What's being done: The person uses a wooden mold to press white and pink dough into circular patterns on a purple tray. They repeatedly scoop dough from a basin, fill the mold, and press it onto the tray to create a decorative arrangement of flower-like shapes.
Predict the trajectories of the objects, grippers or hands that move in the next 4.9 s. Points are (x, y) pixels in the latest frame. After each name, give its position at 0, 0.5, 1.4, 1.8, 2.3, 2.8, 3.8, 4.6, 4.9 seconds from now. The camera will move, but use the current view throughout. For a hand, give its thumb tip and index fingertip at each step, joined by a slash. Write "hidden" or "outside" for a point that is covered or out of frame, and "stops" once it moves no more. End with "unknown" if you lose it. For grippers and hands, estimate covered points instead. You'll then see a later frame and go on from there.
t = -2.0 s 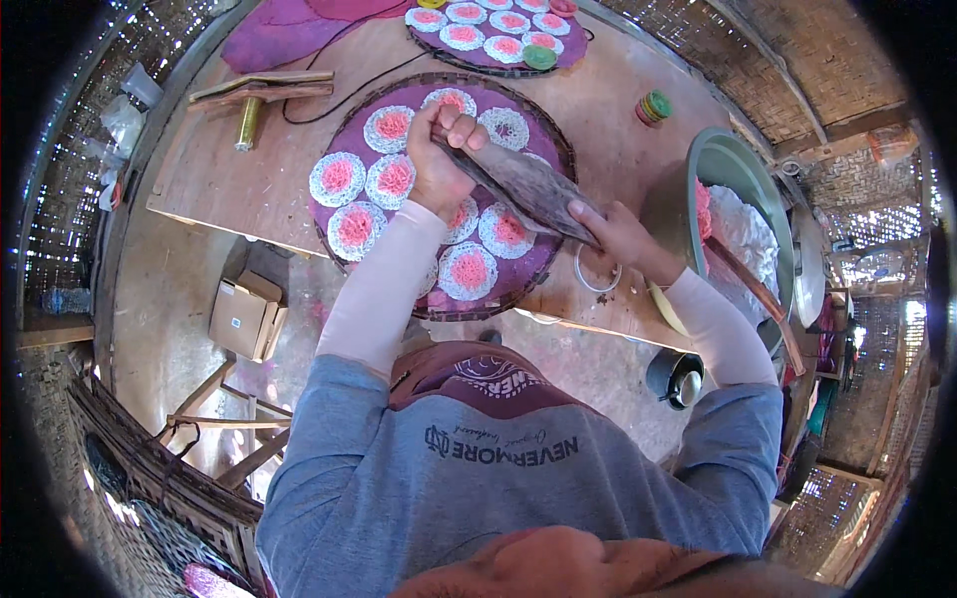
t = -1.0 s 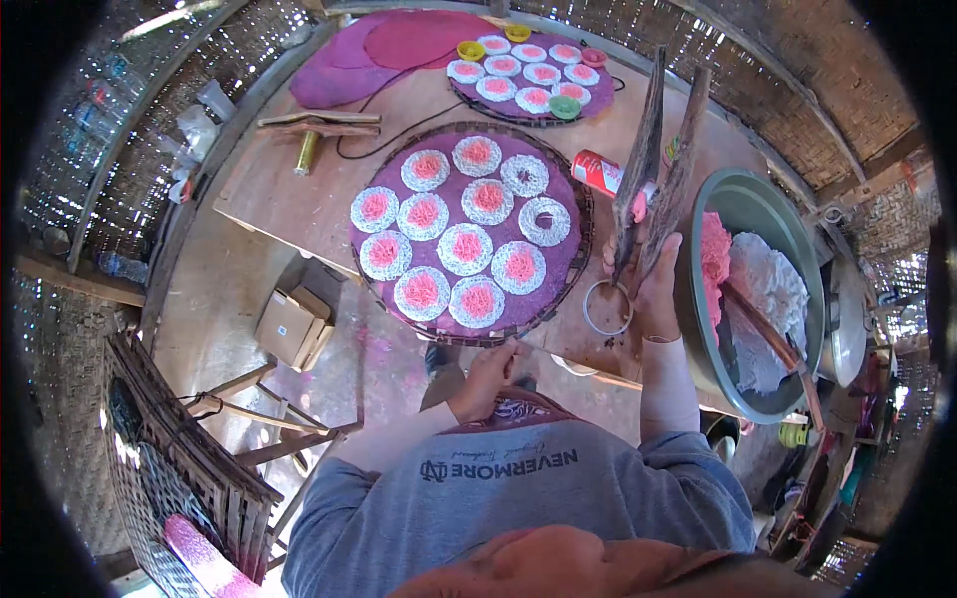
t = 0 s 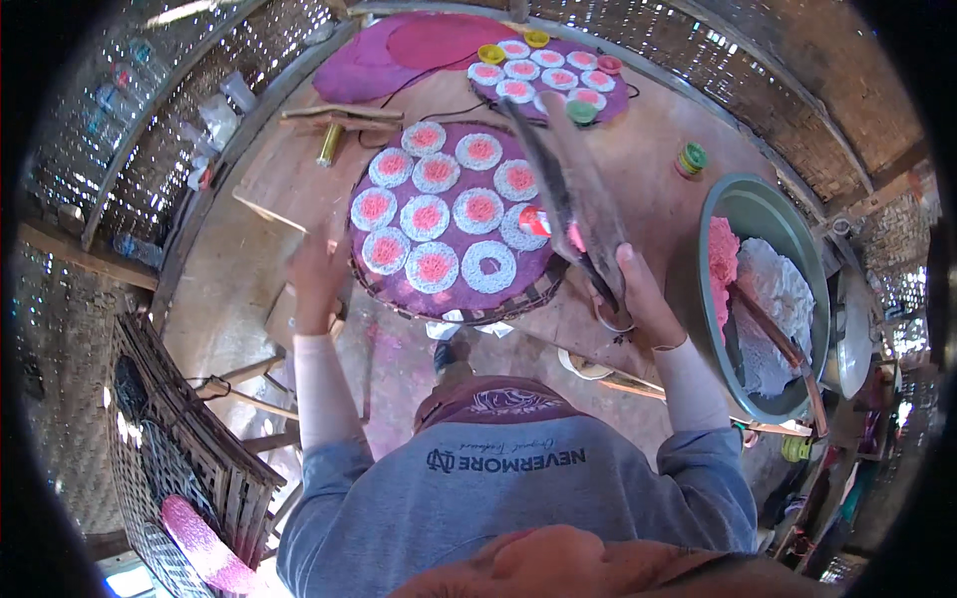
wooden mold half with red barrel: (559, 221) (486, 247) (450, 234) (523, 223) (557, 294) (636, 166) (670, 236) (694, 166) (718, 182)
wooden plunger with white piston: (595, 206) (499, 217) (464, 200) (568, 224) (833, 340) (751, 100) (715, 152) (692, 123) (723, 114)
wooden spatula for pink dough: (764, 324) (764, 324) (764, 324) (764, 324) (764, 324) (755, 316) (744, 370) (802, 352) (771, 317)
left hand: (349, 248)/(335, 227) (387, 154)/(409, 178) (432, 219)/(467, 174) (525, 243)/(518, 201) (577, 337)/(587, 303) (700, 192)/(672, 110) (694, 207)/(680, 167) (718, 182)/(714, 148) (749, 187)/(713, 136)
right hand: (622, 244)/(589, 272) (545, 222)/(558, 275) (521, 226)/(544, 248) (538, 97)/(555, 81) (896, 299)/(898, 282) (743, 294)/(747, 290) (746, 375)/(747, 368) (788, 374)/(803, 352) (753, 321)/(761, 310)

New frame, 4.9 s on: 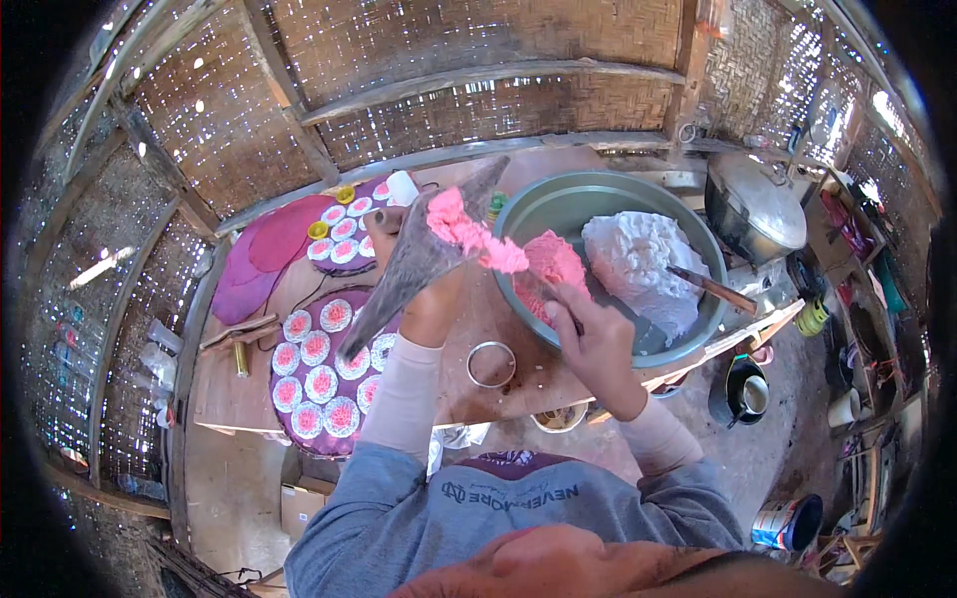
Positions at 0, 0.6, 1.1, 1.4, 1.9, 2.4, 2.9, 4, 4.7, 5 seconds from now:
wooden mold half with red barrel: (431, 242) (252, 267) (269, 288) (322, 356) (392, 362) (406, 336) (404, 347) (446, 272) stops
wooden plunger with white piston: (398, 197) (355, 288) (348, 333) (318, 335) (344, 327) (357, 301) (362, 312) (423, 286) stops
round woven tray with purple liner and dough flowers: (341, 371) (341, 371) (341, 371) (341, 371) (341, 371) (341, 371) (341, 371) (341, 371) (331, 359) (339, 326)
wooden spatula for pink dough: (550, 295) (616, 295) stops
left hand: (452, 224)/(409, 215) (270, 274)/(263, 250) (286, 299)/(287, 279) (335, 375)/(323, 350) (371, 382)/(379, 351) (294, 260)/(310, 262) (313, 280)/(324, 289) (288, 444)/(295, 450) (265, 413)/(276, 418) (264, 370)/(277, 367)
right hand: (557, 306)/(561, 291) (578, 281)/(581, 268) (386, 302)/(344, 322) (334, 344)/(358, 297) (373, 357)/(386, 346) (415, 309)/(422, 346) (408, 323)/(430, 356) (436, 311)/(451, 291) (447, 311)/(449, 305) (453, 273)/(451, 271)

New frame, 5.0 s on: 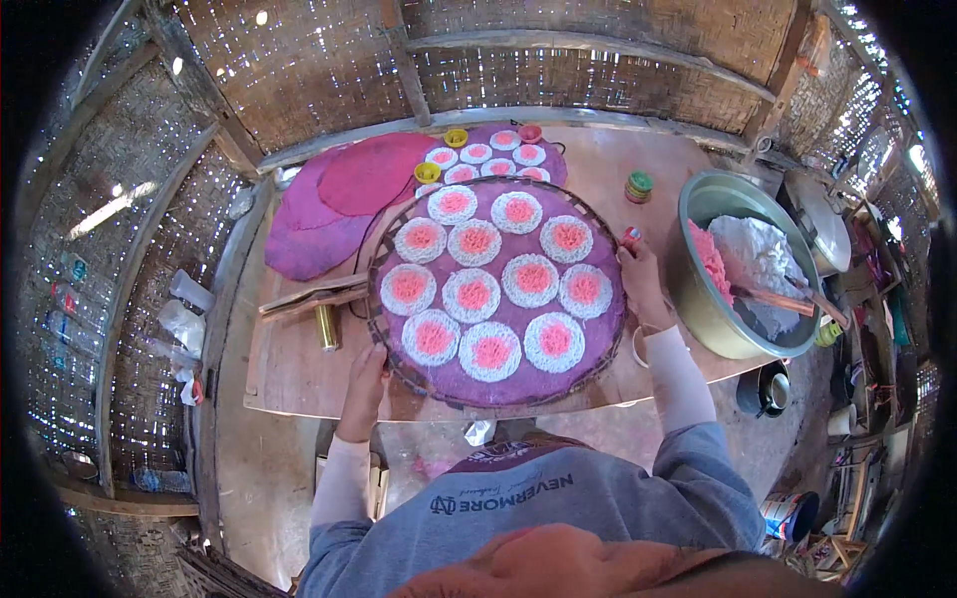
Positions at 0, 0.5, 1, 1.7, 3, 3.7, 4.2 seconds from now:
round woven tray with purple liner and dough flowers: (496, 292) (491, 133) (472, 181) (488, 171) stops
round purple mat: (311, 247) (311, 247) (311, 247) (311, 247) (311, 247) (291, 254) (270, 227)
black cord: (417, 252) (417, 252) (417, 252) (390, 266) (405, 310) (393, 296) (393, 296)
left hand: (377, 343)/(392, 337) (398, 157)/(408, 167) (405, 206)/(406, 216) (305, 292)/(285, 281) (299, 374)/(292, 370) (291, 397)/(286, 395) (303, 399)/(296, 395)
right hand: (616, 247)/(611, 244) (593, 118)/(590, 116) (568, 156)/(564, 154) (432, 223)/(432, 218) (360, 213)/(364, 201) (322, 277)/(323, 266) (283, 203)/(288, 201)

